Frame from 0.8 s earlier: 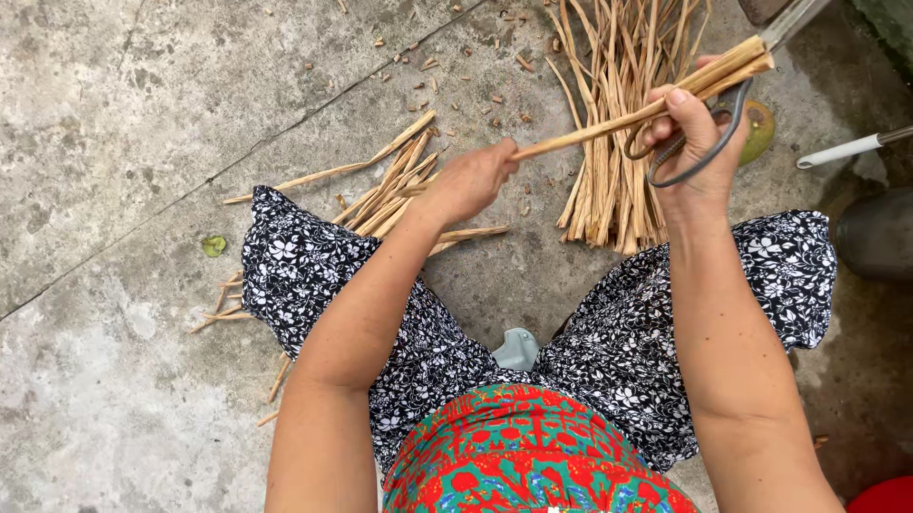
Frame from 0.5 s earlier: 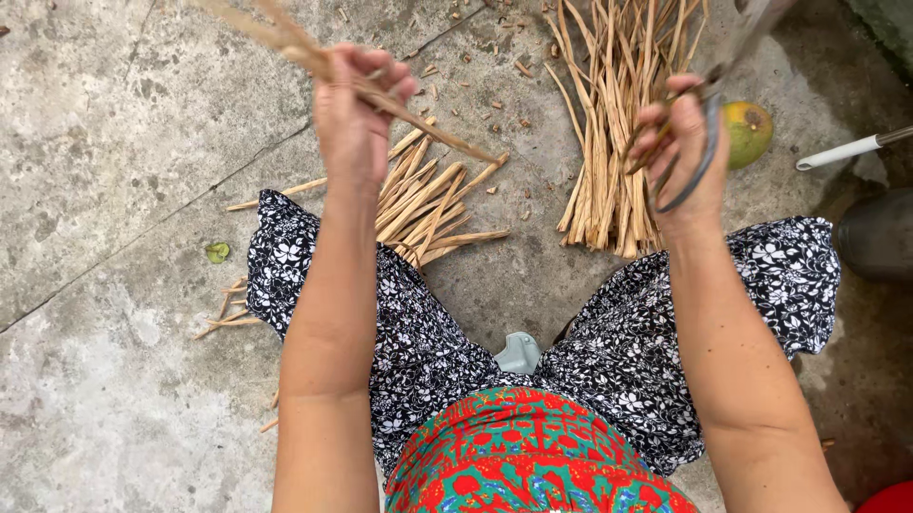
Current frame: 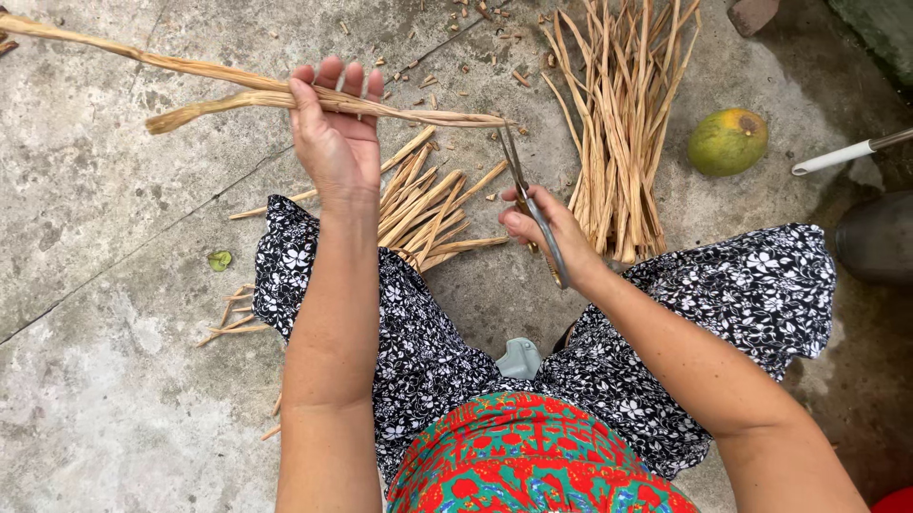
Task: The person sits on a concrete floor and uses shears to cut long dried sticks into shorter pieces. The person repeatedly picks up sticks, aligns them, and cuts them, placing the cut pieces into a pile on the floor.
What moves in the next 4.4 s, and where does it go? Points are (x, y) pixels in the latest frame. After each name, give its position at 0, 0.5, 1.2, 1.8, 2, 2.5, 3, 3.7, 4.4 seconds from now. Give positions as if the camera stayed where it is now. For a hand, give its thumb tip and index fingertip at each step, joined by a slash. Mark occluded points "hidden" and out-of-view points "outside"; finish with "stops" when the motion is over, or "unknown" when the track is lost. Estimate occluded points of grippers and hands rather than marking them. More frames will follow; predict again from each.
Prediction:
metal shears: (528, 204) (532, 168) (537, 173) (521, 211) (601, 181) (630, 164) (642, 170) (766, 144) (724, 137)
small bunch of dried stalks: (278, 93) (288, 95) (389, 64) (422, 200) (542, 96) hidden hidden hidden hidden
left hand: (294, 84)/(311, 74) (323, 91)/(344, 81) (387, 103)/(386, 84) (472, 193)/(477, 176) (446, 135)/(440, 100) (419, 142)/(411, 103) (379, 146)/(369, 124) (390, 184)/(391, 180) (408, 167)/(397, 165)
right hand: (507, 217)/(505, 199) (516, 179)/(508, 177) (507, 194)/(530, 155) (513, 235)/(518, 208) (573, 174)/(589, 154) (626, 186)/(643, 165) (626, 186)/(646, 174) (727, 188)/(754, 153) (690, 170)/(709, 140)

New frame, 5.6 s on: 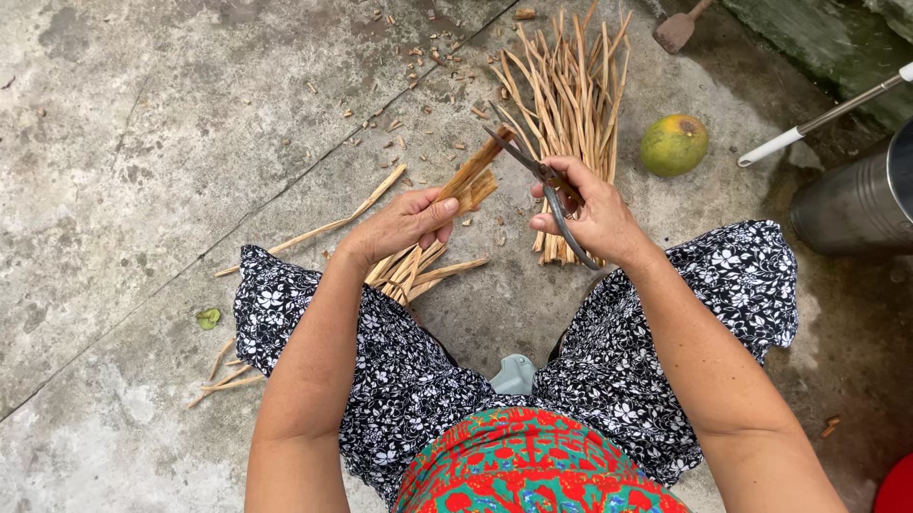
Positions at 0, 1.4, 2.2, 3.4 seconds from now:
metal shears: (545, 177) (562, 144) (591, 119) (514, 137)
small bunch of dried stalks: (425, 224) (448, 225) (467, 206) (217, 185)
left hand: (457, 200)/(459, 224) (491, 213)/(498, 217) (485, 214)/(471, 219) (124, 184)/(145, 166)
right hand: (531, 225)/(543, 164) (526, 180)/(542, 148) (549, 152)/(570, 121) (503, 146)/(494, 151)

